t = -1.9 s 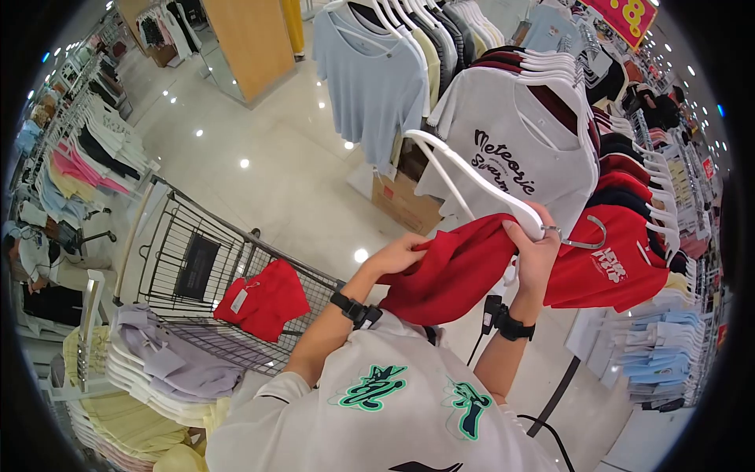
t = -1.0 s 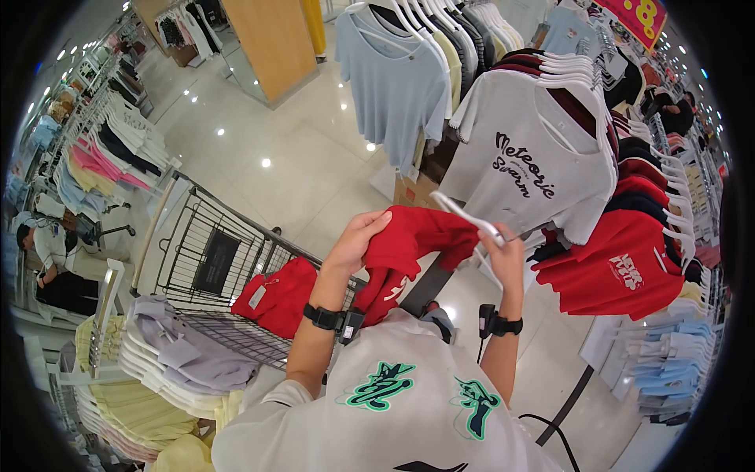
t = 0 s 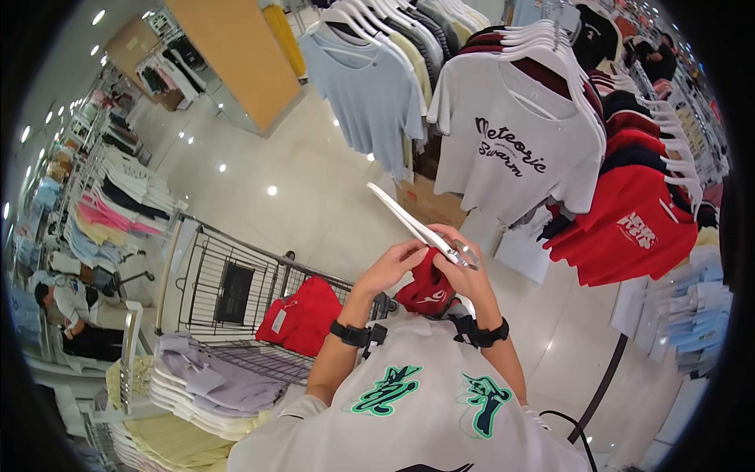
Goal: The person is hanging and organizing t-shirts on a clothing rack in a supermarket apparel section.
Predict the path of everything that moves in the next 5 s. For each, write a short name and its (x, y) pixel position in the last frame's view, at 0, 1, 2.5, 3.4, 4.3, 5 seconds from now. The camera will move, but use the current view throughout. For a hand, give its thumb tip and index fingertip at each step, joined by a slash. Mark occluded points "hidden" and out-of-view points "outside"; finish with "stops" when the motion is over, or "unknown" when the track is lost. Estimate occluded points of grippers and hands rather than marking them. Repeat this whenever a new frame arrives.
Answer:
dark red "You Are Better" t-shirt: (426, 287) (420, 265) (395, 282) (462, 289) (466, 244) (497, 175)
white plastic hanger: (434, 240) (466, 244) (441, 273) (467, 266) (513, 185) (544, 64)
left hand: (425, 251)/(432, 248) (376, 242)/(378, 232) (344, 236)/(341, 230) (458, 276)/(436, 274) (433, 198)/(433, 191) (500, 65)/(493, 60)
right hand: (436, 252)/(432, 225) (463, 253)/(465, 241) (446, 261)/(446, 264) (472, 245)/(481, 253) (548, 233)/(551, 232) (595, 118)/(595, 126)

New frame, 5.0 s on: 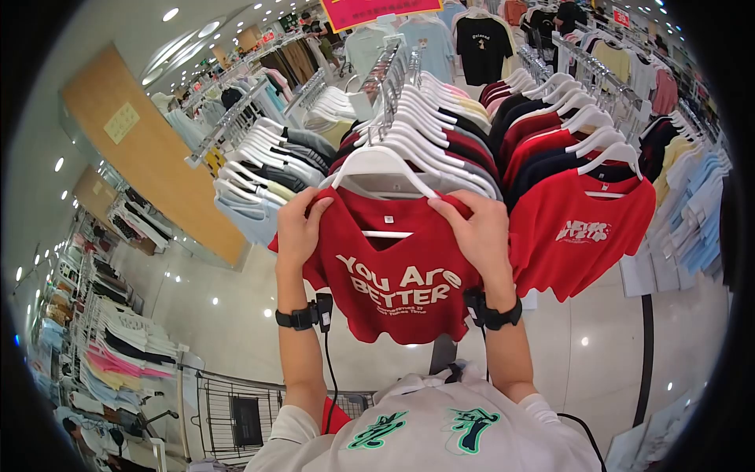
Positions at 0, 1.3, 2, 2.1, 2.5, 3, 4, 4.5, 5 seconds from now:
dark red "You Are Better" t-shirt: (395, 277) (402, 261) (396, 248) (396, 251) (409, 236) stops
white plastic hanger: (377, 162) (371, 174) (365, 180) (372, 172) (383, 167) stops
bright red t-shirt with tag: (335, 417) (335, 417) (335, 417) (335, 417) (335, 417) (335, 417) (318, 429) (302, 422) (254, 408)
left hand: (328, 199)/(323, 196) (341, 205)/(334, 204) (294, 248)/(287, 239) (261, 297)/(262, 291) (308, 433)/(315, 434) (322, 435)/(321, 437) (322, 430)/(318, 436) (283, 425)/(281, 429) (230, 404)/(220, 406)
right hand: (430, 200)/(443, 202) (438, 192)/(457, 195) (432, 196)/(441, 190) (433, 200)/(445, 196) (425, 207)/(437, 192) unknown

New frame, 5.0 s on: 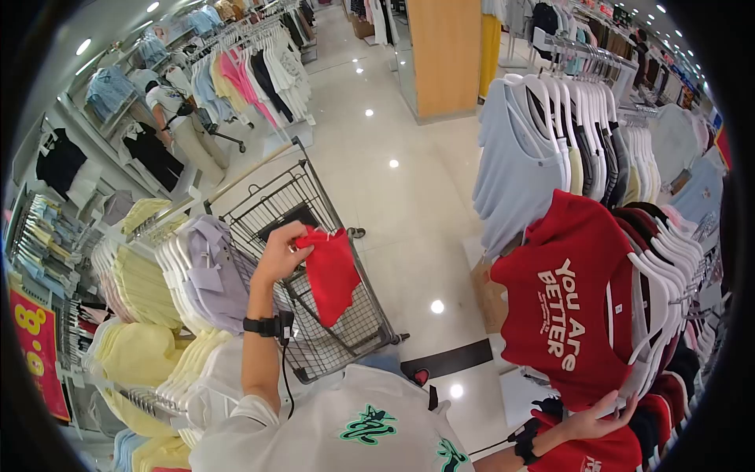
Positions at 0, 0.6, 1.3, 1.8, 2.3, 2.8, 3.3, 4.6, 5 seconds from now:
bright red t-shirt with tag: (330, 271) (500, 387) (559, 378) (589, 385) (537, 368) (466, 326) (425, 316) (476, 364) (466, 377)
left hand: (314, 243)/(303, 234) (438, 332)/(444, 321) (515, 373)/(515, 342) (524, 352)/(545, 331) (464, 270)/(470, 261) (418, 273)/(422, 273) (384, 282)/(385, 281) (453, 308)/(455, 305) (465, 312)/(469, 310)
right hand: (622, 392)/(634, 393) (475, 339)/(492, 318) (554, 325)/(554, 345) (594, 366)/(585, 364) (552, 368)/(555, 360) (532, 281)/(533, 272) (572, 303)/(573, 296) (638, 387)/(638, 385) (653, 378)/(647, 382)

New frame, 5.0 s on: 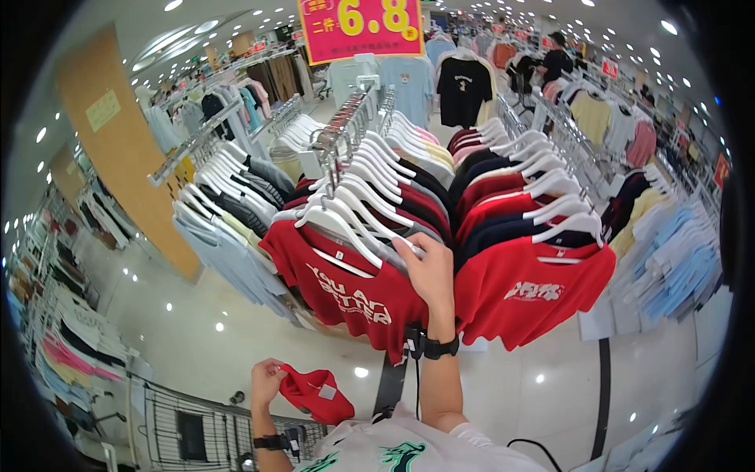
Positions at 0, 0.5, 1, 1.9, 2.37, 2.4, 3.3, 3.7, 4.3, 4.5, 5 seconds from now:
bright red t-shirt with tag: (316, 395) (309, 401) (295, 424) (307, 412) (338, 414) (342, 410) (445, 381) (452, 394) (442, 383) (448, 391) (465, 393)
white plastic hanger: (360, 215) (454, 270) (451, 394) (426, 406) (473, 381) (480, 376) (533, 299) (503, 320) (477, 372) (468, 373) (479, 373)
left hand: (282, 366)/(283, 362) (282, 377)/(282, 372) (286, 406)/(286, 401) (301, 385)/(302, 382) (335, 368)/(329, 369) (338, 366)/(332, 367) (425, 336)/(417, 339) (442, 340)/(441, 338) (374, 343)/(374, 340) (368, 340)/(367, 336) (417, 364)/(416, 360)
right hand: (402, 238)/(410, 243) (477, 331)/(473, 337) (437, 402)/(438, 409) (435, 413)/(428, 412) (515, 391)/(490, 390) (521, 388)/(496, 386) (579, 308)/(545, 330) (544, 322)/(513, 344) (502, 368)/(485, 377) (493, 371)/(484, 378) (490, 364)/(484, 365)

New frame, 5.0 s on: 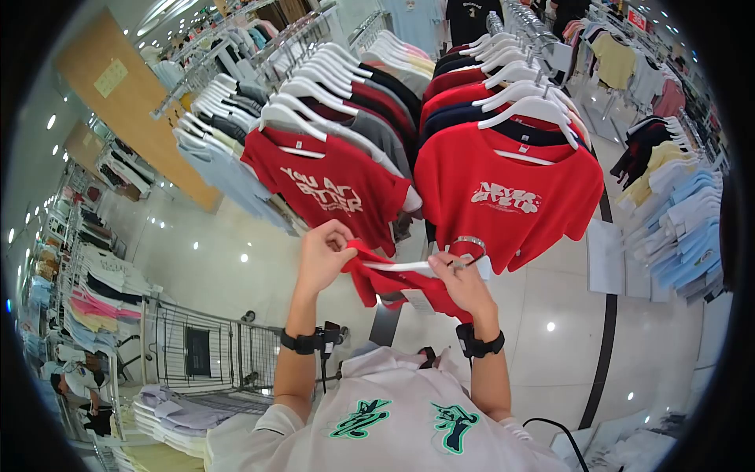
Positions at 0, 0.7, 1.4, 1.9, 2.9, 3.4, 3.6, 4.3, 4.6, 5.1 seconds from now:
bright red t-shirt with tag: (403, 287) (421, 301) (374, 286) (301, 253) (276, 190) (283, 171) (282, 170) (282, 161) (282, 165) (275, 174)
white plastic hanger: (422, 268) (428, 262) (355, 234) (297, 177) (279, 113) (289, 106) stops
left hand: (352, 247)/(349, 240) (391, 279)/(371, 272) (334, 246)/(324, 248) (273, 195)/(268, 198) (273, 103)/(280, 107) (284, 94)/(283, 92) (284, 95)/(281, 100) (284, 93)/(276, 102) (282, 94)/(276, 100) (273, 96)/(270, 104)
right hand: (432, 256)/(432, 261) (440, 256)/(444, 252) (418, 249)/(422, 245) (353, 204)/(364, 200) (282, 120)/(302, 123) (293, 109)/(307, 106) stops

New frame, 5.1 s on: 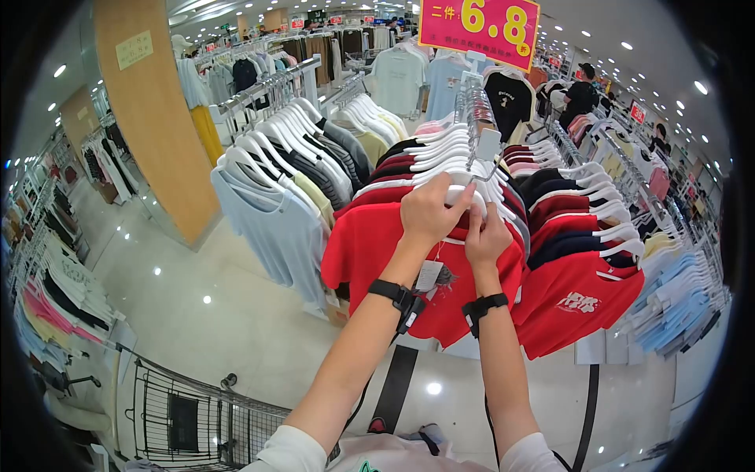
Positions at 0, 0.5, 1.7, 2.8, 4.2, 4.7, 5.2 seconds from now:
bright red t-shirt with tag: (427, 274) (428, 275) (446, 306) (465, 295) (423, 286) (433, 276) (439, 280)
left hand: (472, 183)/(451, 186) (473, 184)/(454, 185) (467, 191)/(445, 192) (480, 183)/(460, 159) (450, 204)/(438, 168) (434, 192)/(427, 162) (426, 189)/(425, 165)
right hand: (470, 202)/(477, 206) (471, 203)/(481, 201) (483, 212)/(483, 222) (494, 223)/(501, 207) (478, 210)/(489, 194) (482, 213)/(490, 201) (482, 211)/(489, 202)

